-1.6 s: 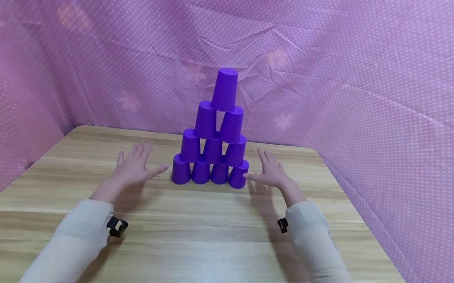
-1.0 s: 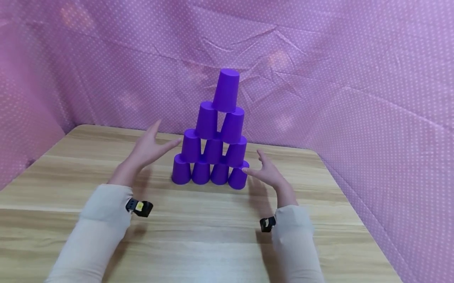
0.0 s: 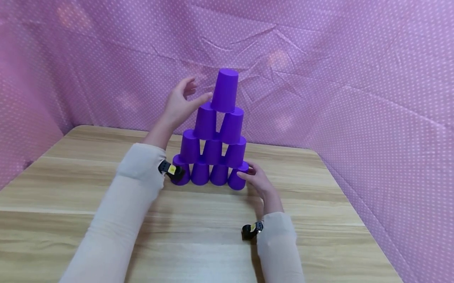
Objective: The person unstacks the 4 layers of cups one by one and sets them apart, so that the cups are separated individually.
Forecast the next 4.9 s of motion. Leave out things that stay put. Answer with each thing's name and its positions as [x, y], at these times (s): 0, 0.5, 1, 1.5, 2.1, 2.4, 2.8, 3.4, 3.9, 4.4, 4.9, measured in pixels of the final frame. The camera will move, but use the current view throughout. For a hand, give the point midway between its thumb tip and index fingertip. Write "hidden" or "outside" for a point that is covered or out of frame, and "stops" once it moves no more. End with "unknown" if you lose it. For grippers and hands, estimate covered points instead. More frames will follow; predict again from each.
purple plastic cup: [225, 90] [225, 90] [226, 91] [228, 91] [223, 88] [217, 80] [200, 73] [166, 88] [143, 115] [134, 137] [127, 143]
left hand: [199, 86] [214, 81] [222, 80] [225, 83] [220, 80] [214, 73] [197, 66] [161, 80] [138, 109] [128, 131] [122, 136]

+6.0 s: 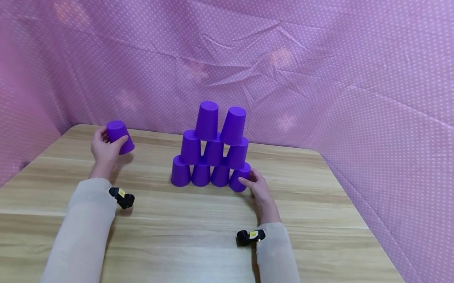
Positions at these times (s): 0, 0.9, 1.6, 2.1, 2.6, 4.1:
purple plastic cup: [121, 137] [115, 145] stops
left hand: [114, 130] [111, 140] [109, 142] [103, 140] [101, 133] [183, 116]

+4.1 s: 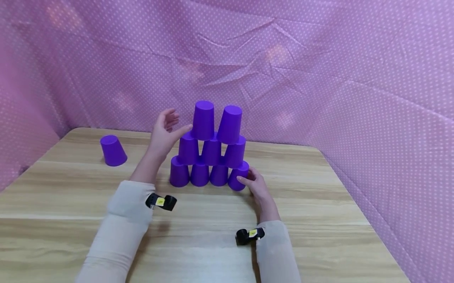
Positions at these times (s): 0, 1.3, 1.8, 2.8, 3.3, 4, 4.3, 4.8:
purple plastic cup: [204, 120] [204, 121] [198, 118] [162, 132] [144, 143] [106, 160] [95, 163] [81, 162]
left hand: [180, 117] [201, 115] [194, 112] [158, 126] [140, 137] [101, 154] [89, 157] [74, 156]

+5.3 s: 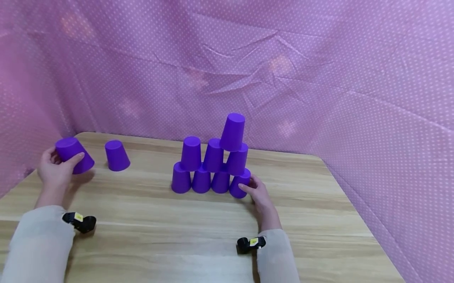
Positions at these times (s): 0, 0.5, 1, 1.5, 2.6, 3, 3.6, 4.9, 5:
left hand: [69, 150] [71, 151] [72, 152] [73, 154] [65, 159] [61, 160] [85, 158] [165, 137] [170, 133]

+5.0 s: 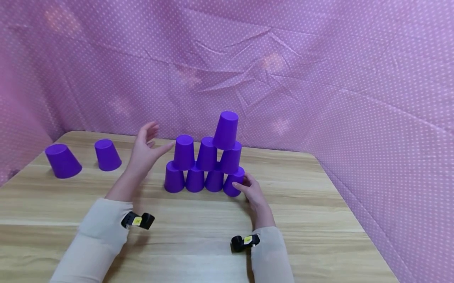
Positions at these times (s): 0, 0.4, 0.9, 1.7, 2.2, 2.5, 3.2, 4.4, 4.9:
purple plastic cup: [226, 130] [226, 130] [226, 130] [226, 130] [226, 130] [223, 126] [199, 125] [146, 145] [145, 151]
left hand: [161, 132] [179, 121] [207, 121] [224, 124] [224, 125] [221, 122] [196, 122] [142, 140] [140, 147]

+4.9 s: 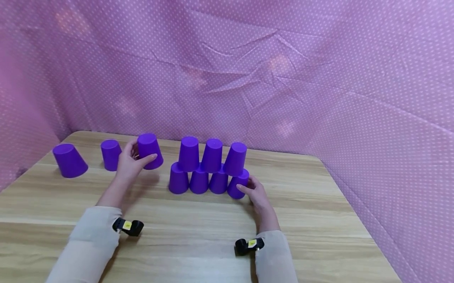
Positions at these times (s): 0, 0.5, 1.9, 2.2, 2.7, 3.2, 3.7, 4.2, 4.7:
left hand: [146, 147] [143, 150] [147, 148] [147, 148] [144, 147] [141, 141] [139, 144] [156, 148] [175, 150]

